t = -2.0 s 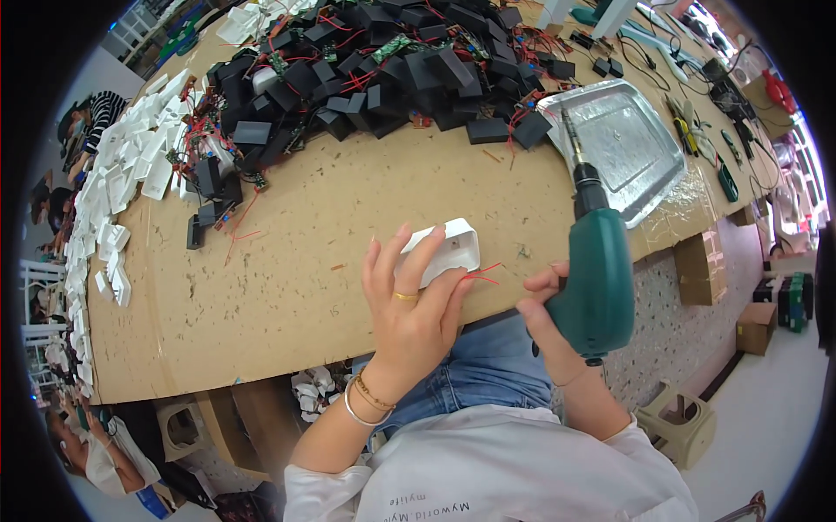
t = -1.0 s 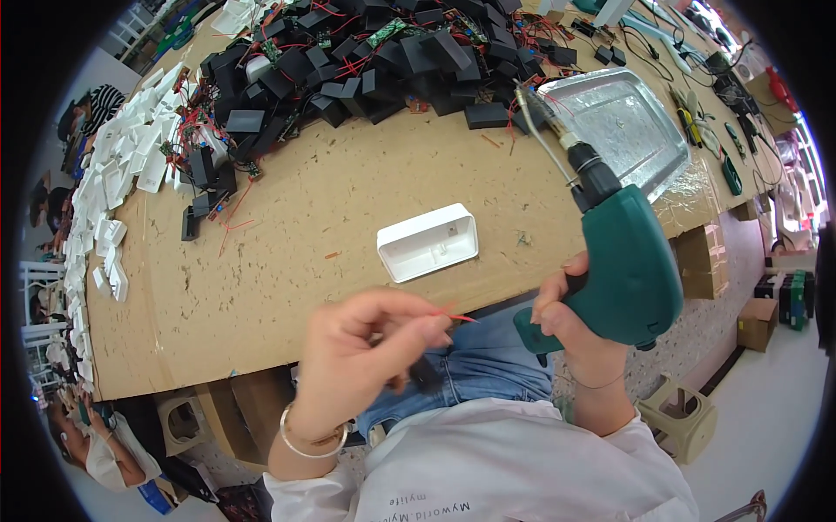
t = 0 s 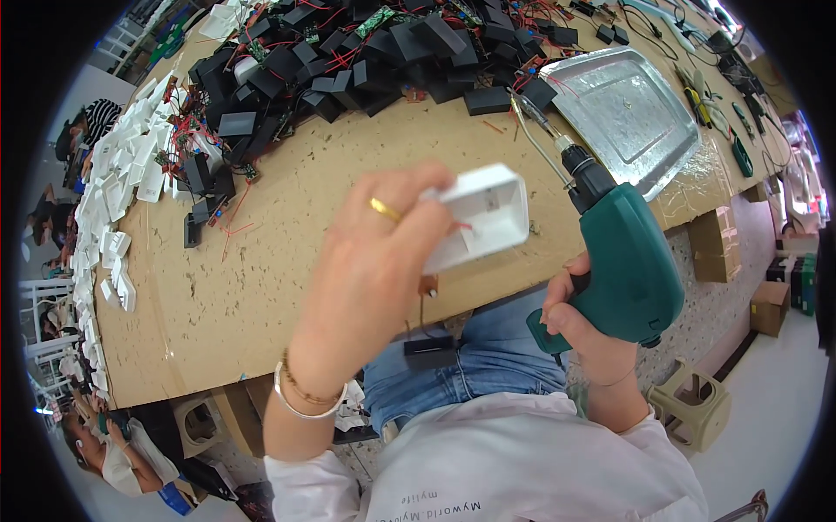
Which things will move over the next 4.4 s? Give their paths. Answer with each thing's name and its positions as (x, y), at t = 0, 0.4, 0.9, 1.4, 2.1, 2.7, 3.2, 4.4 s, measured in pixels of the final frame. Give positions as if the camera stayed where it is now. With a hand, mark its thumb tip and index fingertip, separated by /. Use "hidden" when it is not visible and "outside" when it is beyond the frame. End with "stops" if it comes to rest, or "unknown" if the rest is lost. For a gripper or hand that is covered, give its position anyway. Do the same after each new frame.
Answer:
green soldering gun: (622, 239) (634, 238) (636, 254) (636, 253) (557, 260) (591, 259) (615, 230) (655, 228)
white plastic casing: (470, 219) (458, 202) (516, 259) (468, 194) (463, 199) stops
black module with circuit board and red wires: (428, 352) (337, 211) (373, 241) (341, 226) (377, 240) (385, 242) (387, 239) (384, 228)
left hand: (431, 225)/(430, 222) (441, 205)/(429, 197) (488, 275)/(490, 263) (477, 239)/(466, 234) (448, 265)/(441, 253) (460, 275)/(452, 258) (482, 292)/(461, 258) (477, 279)/(469, 270)
right hand: (550, 314)/(569, 258) (564, 304)/(584, 254) (558, 306)/(573, 262) (561, 308)/(580, 263) (490, 321)/(518, 275) (514, 301)/(517, 272) (517, 283)/(534, 264) (547, 267)/(565, 235)

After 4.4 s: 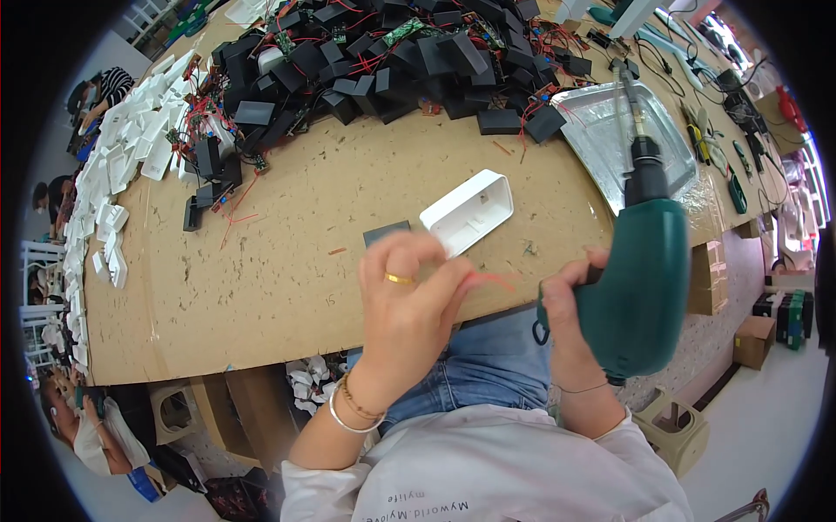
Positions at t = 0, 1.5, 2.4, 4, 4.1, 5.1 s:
green soldering gun: (645, 254) (595, 366) (574, 350) (571, 336) stops
white plastic casing: (466, 213) (489, 224) (495, 224) (499, 226) (499, 226) hidden
left hand: (470, 291)/(464, 281) (472, 255)/(470, 261) (480, 256)/(476, 249) stops
right hand: (540, 285)/(559, 256) (531, 393)/(547, 364) (533, 380)/(552, 348) (533, 381)/(553, 343) (532, 380)/(552, 343) (539, 377)/(553, 349)

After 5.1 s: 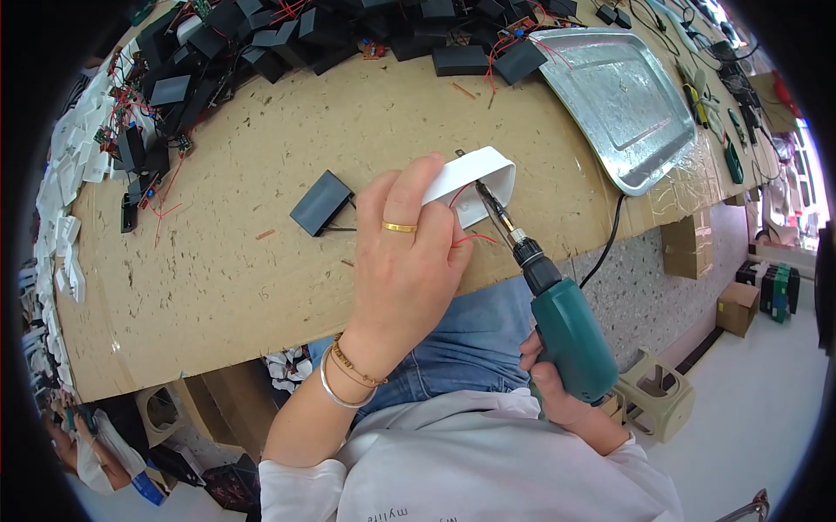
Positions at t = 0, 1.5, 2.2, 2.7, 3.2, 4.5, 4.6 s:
green soldering gun: (563, 315) (577, 318) (613, 368) (609, 357) (604, 345) (601, 325) (601, 325)
white plastic casing: hidden (466, 189) (466, 189) (456, 189) (452, 190) (447, 183) (450, 183)
right hand: (519, 365)/(535, 331) (534, 368)/(536, 340) (564, 424)/(557, 360) (569, 415)/(562, 348) (567, 398)/(552, 350) (575, 391)/(556, 320) (577, 387)/(556, 316)

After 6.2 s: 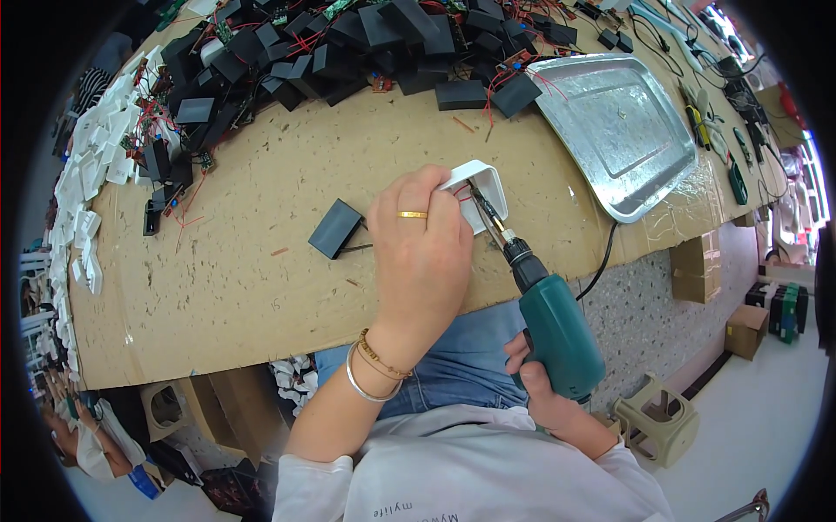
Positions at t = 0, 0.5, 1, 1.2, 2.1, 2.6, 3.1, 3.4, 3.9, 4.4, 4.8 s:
green soldering gun: (551, 311) (553, 309) (557, 312) (560, 316) (605, 365) (612, 349) (598, 322) (579, 351) (546, 321) (548, 269) (581, 299)
white plastic casing: (468, 200) (468, 199) (468, 199) (469, 198) (463, 202) (460, 204) (229, 385) hidden hidden hidden hidden
white plastic casing: hidden hidden hidden hidden hidden hidden hidden hidden hidden (73, 211) (315, 249)
right hand: (508, 365)/(520, 330) (513, 367)/(521, 333) (513, 369)/(520, 341) (518, 372)/(524, 339) (562, 429)/(558, 355) (571, 411)/(560, 342) (580, 379)/(559, 310) (543, 415)/(534, 326) (502, 384)/(514, 318) (506, 343)/(506, 280) (538, 375)/(536, 294)

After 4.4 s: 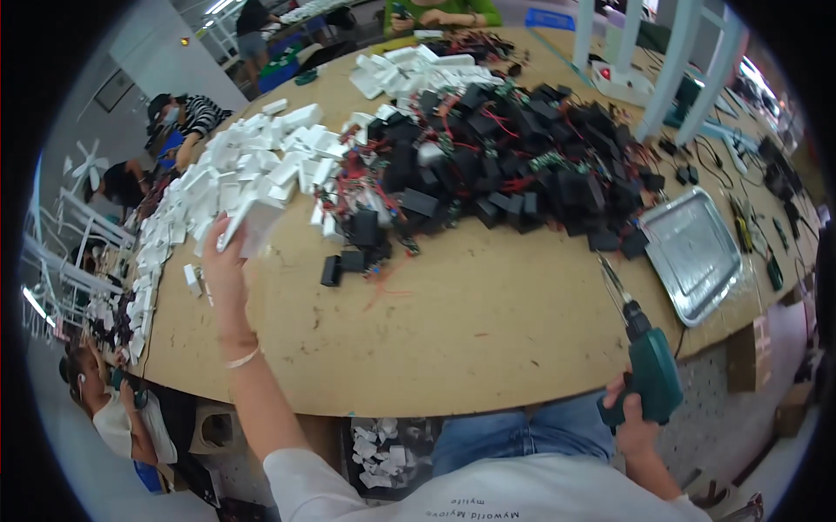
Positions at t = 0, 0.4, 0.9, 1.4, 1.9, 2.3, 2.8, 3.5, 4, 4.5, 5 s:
green soldering gun: (652, 358) (669, 373) (685, 364) (685, 364) (674, 376) (686, 381) (682, 384) (682, 357) (684, 355) (689, 362) (663, 415)
white plastic casing: (251, 226) (556, 337) (582, 308) (582, 308) (582, 308) (582, 308) (582, 308) (582, 308) (590, 315) (601, 327) (599, 328)
black module with circuit board and red wires: hidden hidden hidden (498, 65) (484, 344) (538, 374) (607, 413) (523, 389) (494, 369) (504, 374) (504, 374)
left hand: (242, 233)/(237, 221) (528, 331)/(538, 318) (468, 134)/(471, 115) (415, 32)/(420, 24) (528, 280)/(526, 283) (560, 307)/(557, 306) (596, 422)/(590, 426) (553, 353)/(549, 358) (569, 324)/(565, 318) (584, 337)/(582, 334) (579, 340)/(579, 337)
right hand: (630, 400)/(625, 367) (647, 416)/(643, 374) (666, 403)/(660, 369) (668, 400)/(660, 368) (656, 416)/(646, 379) (647, 417)/(653, 382) (611, 415)/(635, 384) (618, 386)/(628, 377) (630, 389)/(652, 360) (638, 393)/(658, 367) (626, 441)/(632, 420)

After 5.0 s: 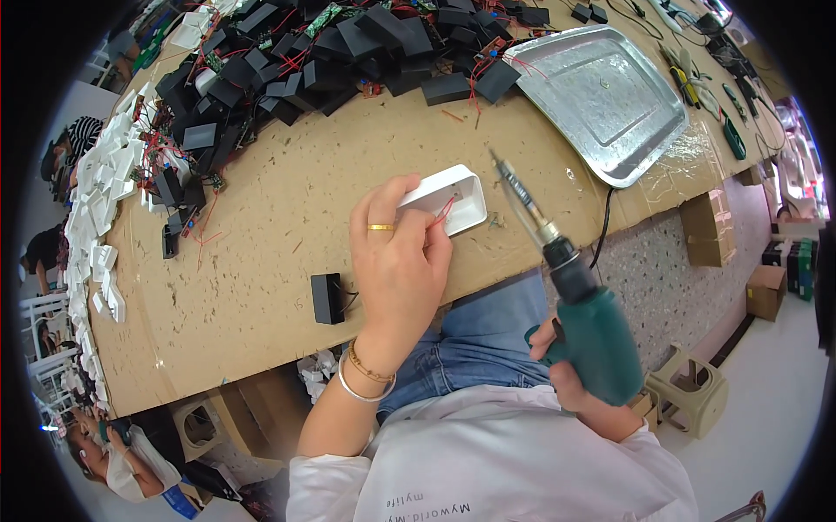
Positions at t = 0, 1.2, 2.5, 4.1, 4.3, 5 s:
green soldering gun: (592, 321) (557, 302) (568, 311) (564, 311) (566, 311) (603, 335)
right hand: (538, 363)/(543, 330) (522, 361)/(527, 337) (537, 370)/(535, 333) (542, 370)/(532, 324) (543, 371)/(534, 325) (568, 410)/(554, 341)

